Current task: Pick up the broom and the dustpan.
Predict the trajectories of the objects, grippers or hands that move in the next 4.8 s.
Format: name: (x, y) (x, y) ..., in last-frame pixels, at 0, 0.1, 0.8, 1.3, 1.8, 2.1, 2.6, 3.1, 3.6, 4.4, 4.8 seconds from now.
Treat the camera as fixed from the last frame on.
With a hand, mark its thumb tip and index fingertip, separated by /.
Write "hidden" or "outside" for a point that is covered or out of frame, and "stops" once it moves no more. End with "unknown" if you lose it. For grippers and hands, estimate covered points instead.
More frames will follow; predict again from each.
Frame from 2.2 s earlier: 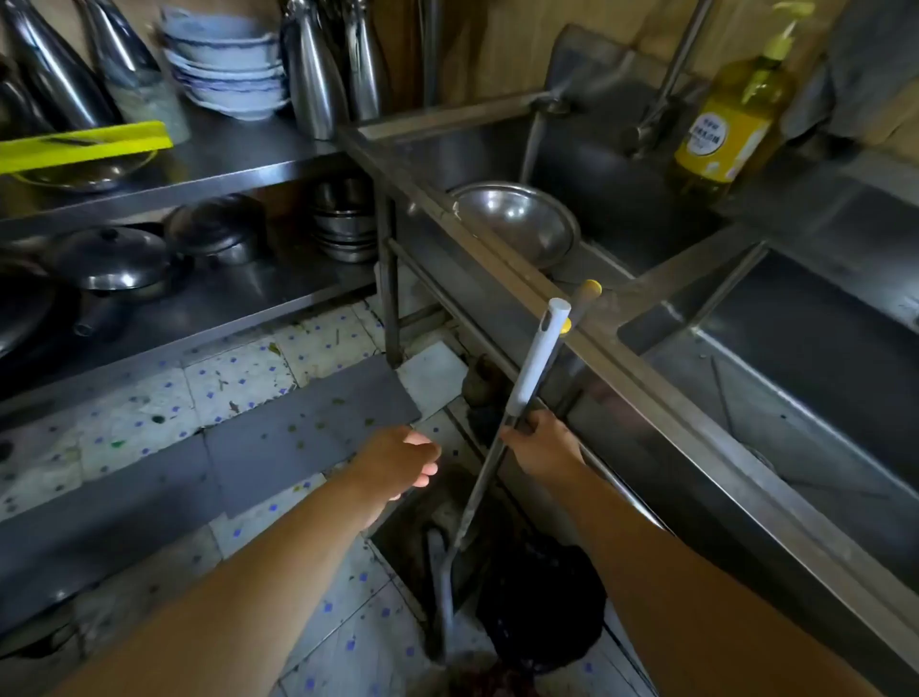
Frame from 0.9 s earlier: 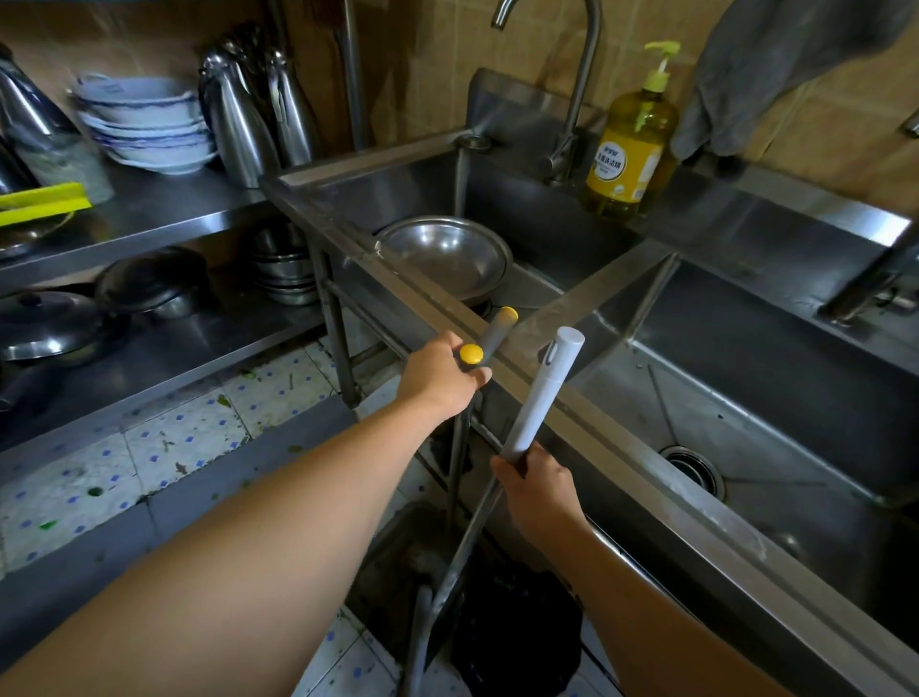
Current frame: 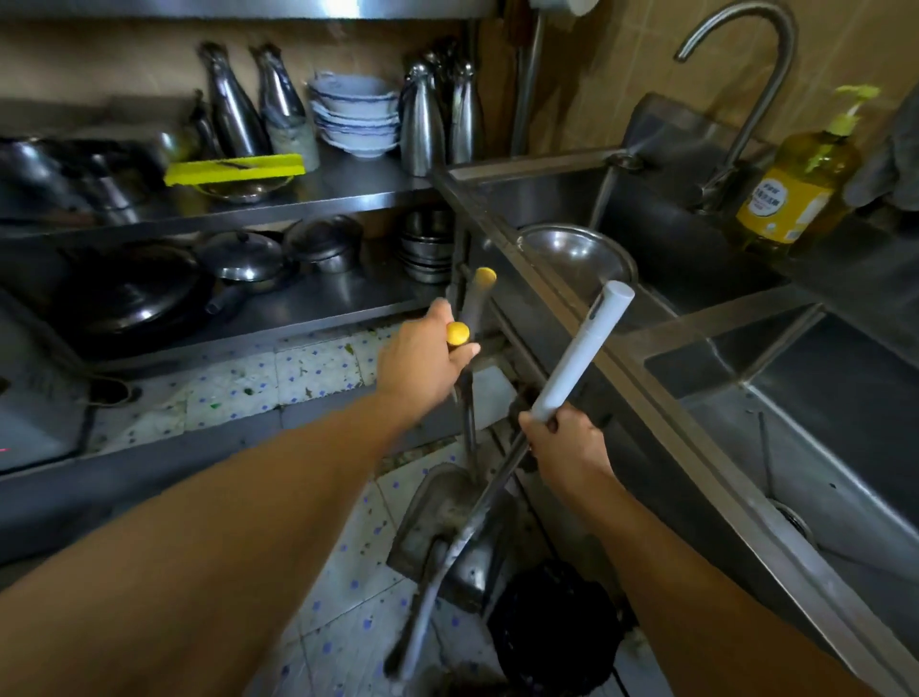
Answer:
broom with grey grip: (505, 471) (496, 472) (317, 393) (234, 307) (217, 236) (224, 239) (225, 233) (240, 230) (237, 244) (230, 244) (232, 234)
long-handled dustpan with yellow tips: (452, 532) (434, 558) (118, 512) (63, 387) (149, 262) (169, 245) (175, 245) (191, 249) (192, 256) (161, 248) (143, 237)
left hand: (475, 341)/(448, 328) (444, 332)/(411, 324) (156, 259)/(121, 265) (72, 216)/(36, 220) (64, 186)/(31, 187) (66, 204)/(61, 198) (95, 210)/(93, 224) (106, 235)/(94, 246) (99, 259)/(86, 265) (124, 246)/(112, 243) (127, 251)/(104, 248)
right hand: (523, 408)/(534, 412) (506, 411)/(519, 416) (319, 321)/(339, 318) (229, 241)/(251, 246) (201, 188)/(211, 188) (208, 201)/(220, 207) (209, 198)/(217, 198) (219, 197)/(229, 200) (215, 216)/(223, 218) (207, 213)/(213, 213) (215, 205)/(225, 208)

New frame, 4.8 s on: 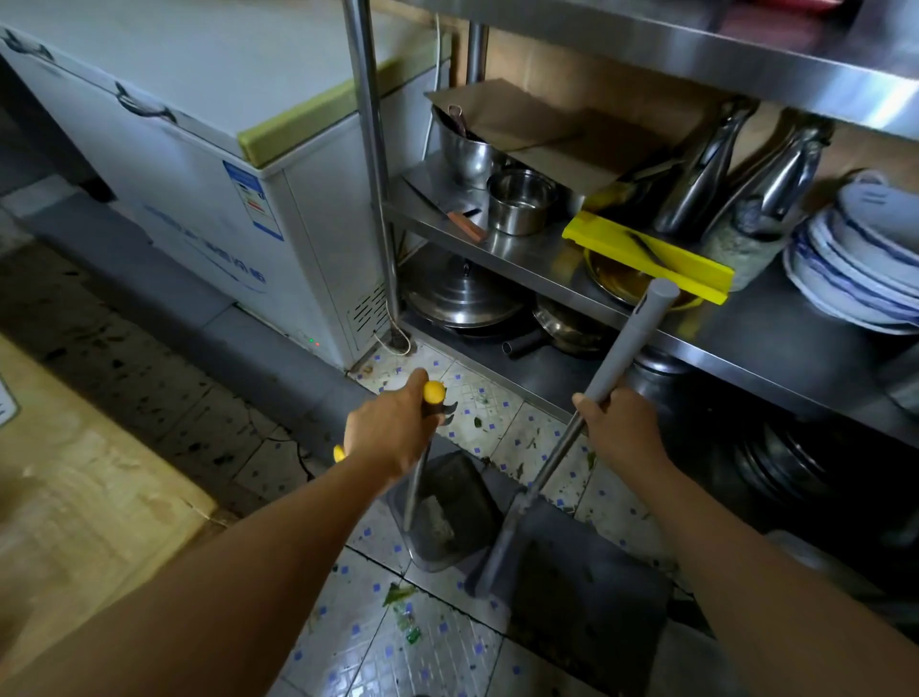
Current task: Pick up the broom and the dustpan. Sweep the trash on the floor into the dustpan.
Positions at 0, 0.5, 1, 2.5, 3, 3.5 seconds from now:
broom with grey grip: (566, 441) (558, 453) (552, 459) (551, 464) (565, 485) (529, 469)
long-handled dustpan with yellow tips: (445, 510) (464, 516) (483, 578) stops
left hand: (442, 403)/(425, 383) (419, 426)/(400, 417) (447, 404)/(410, 361) (534, 402)/(554, 424) (575, 481)/(590, 483) (539, 503)/(516, 427)
right hand: (577, 392)/(586, 399) (560, 409)/(574, 411) (550, 417)/(565, 414) (557, 424)/(552, 440) unknown

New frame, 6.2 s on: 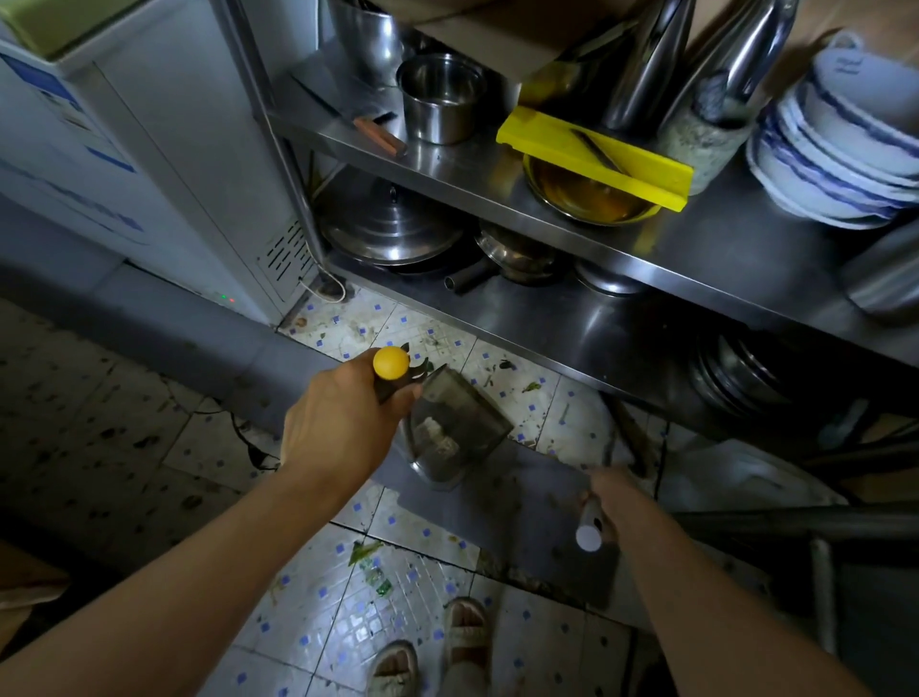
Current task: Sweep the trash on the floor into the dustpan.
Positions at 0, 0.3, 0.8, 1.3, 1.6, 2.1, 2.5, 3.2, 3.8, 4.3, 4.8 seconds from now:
broom with grey grip: (603, 467) (551, 475) (503, 463) (458, 451) (514, 465) (463, 438) (488, 403) (421, 369) (403, 344) (391, 327) (395, 348)
long-handled dustpan with yellow tips: (452, 427) (446, 440) (413, 436) (361, 453) (347, 473) (366, 462) (368, 433) (289, 391) (315, 349) (309, 348) (297, 370)
green vegetable scraps: (517, 377) (517, 377) (517, 377) (517, 377) (517, 377) (517, 377) (517, 377) (517, 377) hidden hidden (402, 343)
left hand: (416, 378)/(392, 376) (405, 385)/(381, 383) (378, 383)/(349, 391) (327, 388)/(296, 402) (313, 405)/(293, 399) (322, 399)/(297, 412) (315, 367)/(292, 370) (236, 323)/(216, 324) (256, 292)/(235, 303) (247, 303)/(228, 323) (216, 323)/(190, 344)
right hand: (587, 473)/(576, 485) (541, 499)/(534, 506) unknown

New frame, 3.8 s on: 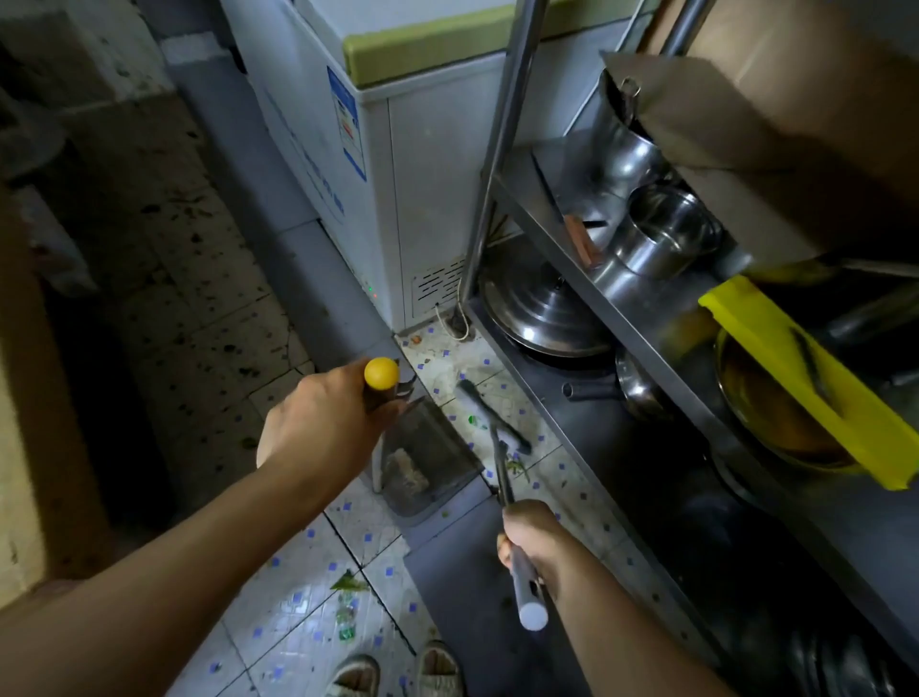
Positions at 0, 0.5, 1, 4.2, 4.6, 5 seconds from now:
broom with grey grip: (497, 465) (494, 434) (487, 460) (510, 508) (520, 509) (530, 510)
long-handled dustpan with yellow tips: (421, 460) (416, 452) (393, 479) (434, 518) (453, 488) (470, 483)
green vegetable scraps: hidden hidden (496, 459) (482, 460) (499, 442) (510, 437)
left hand: (402, 392)/(379, 388) (389, 392)/(364, 410) (355, 407)/(324, 421) (430, 431)/(409, 428) (443, 392)/(421, 391) (467, 379)/(438, 378)

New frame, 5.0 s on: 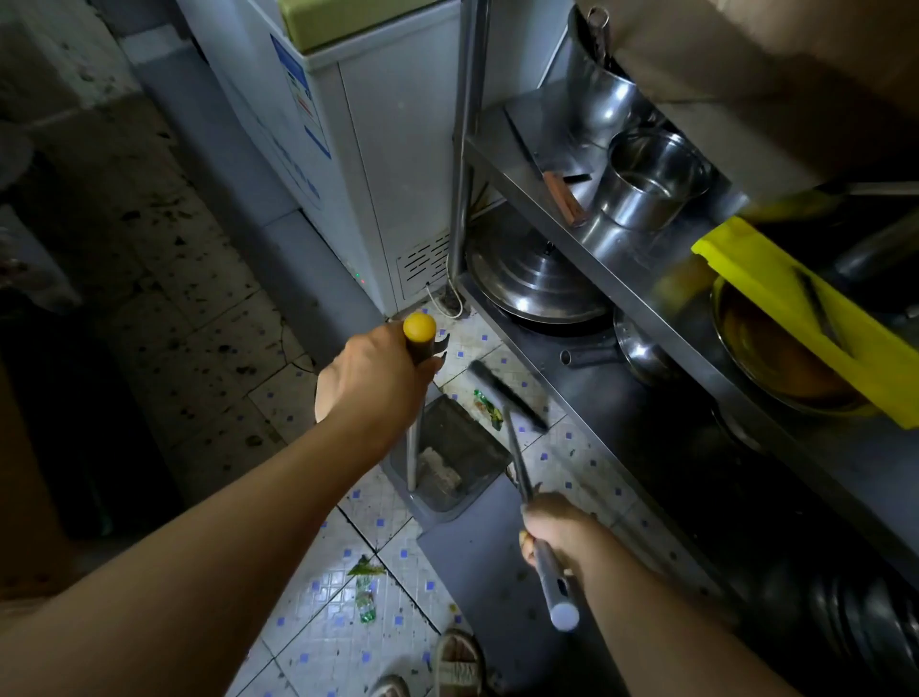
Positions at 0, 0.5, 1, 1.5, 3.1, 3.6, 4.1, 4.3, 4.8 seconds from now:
broom with grey grip: (523, 481) (548, 514) (522, 513) (560, 516) hidden (497, 602) (483, 652) (505, 613) (474, 512)
long-handled dustpan with yellow tips: (449, 460) (437, 489) (434, 479) (428, 494) (377, 557) (361, 575) (331, 604) (305, 603) (286, 559)
green vegetable scraps: (488, 408) (458, 459) (449, 443) (360, 558) (360, 558) (360, 558) (322, 594) (292, 597) (270, 565)
left hand: (436, 351)/(406, 353) (414, 381)/(390, 390) (415, 367)/(390, 374) (404, 374)/(376, 381) (327, 462)/(308, 460) (298, 484)/(274, 484) (264, 530)/(239, 537) (230, 537)/(201, 546) (210, 530)/(189, 524)
right hand: (526, 508)/(525, 518) (564, 532)/(575, 550) (532, 544)/(528, 551) (574, 531)/(580, 545) unknown

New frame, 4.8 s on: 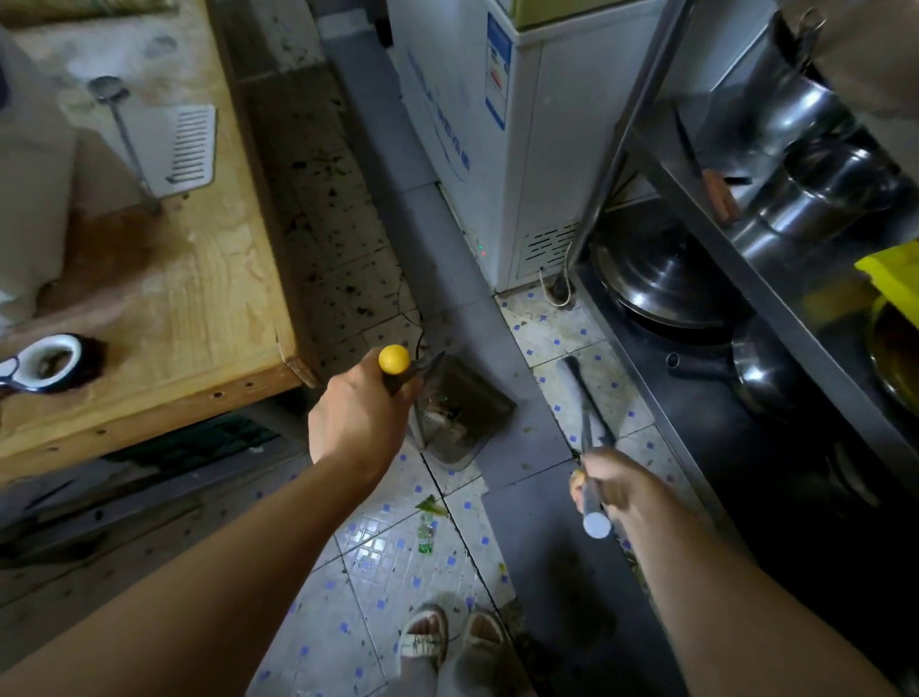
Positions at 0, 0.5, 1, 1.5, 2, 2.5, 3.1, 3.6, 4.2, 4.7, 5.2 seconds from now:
broom with grey grip: (587, 446) (501, 494) (523, 692) outside (392, 589) (453, 529) (537, 433) (523, 345) (554, 297) (603, 413) (638, 585)
long-handled dustpan with yellow tips: (457, 411) (387, 468) (320, 551) (331, 584) (273, 545) (303, 502) (425, 431) (430, 356) (521, 327) (612, 548) outside
green vegetable scraps: (444, 412) (371, 467) (306, 542) (327, 577) (263, 534) (290, 499) (416, 430) (419, 365) (510, 340) (593, 559) outside
left hand: (412, 370)/(395, 363) (355, 414)/(335, 407) (279, 491)/(274, 459) (274, 530)/(263, 505) (225, 505)/(216, 476) (250, 470)/(230, 461) (356, 407)/(333, 402) (386, 352)/(370, 353) (473, 353)/(465, 358) (582, 615)/(568, 650) outside
right hand: (593, 465)/(586, 466) (510, 513)/(509, 522) (519, 696)/outside outside (400, 597)/(383, 616) (456, 537)/(460, 566) (534, 449)/(563, 465) (528, 358)/(535, 363) (566, 303)/(577, 299) (604, 407)/(637, 406) (631, 560)/(675, 563)

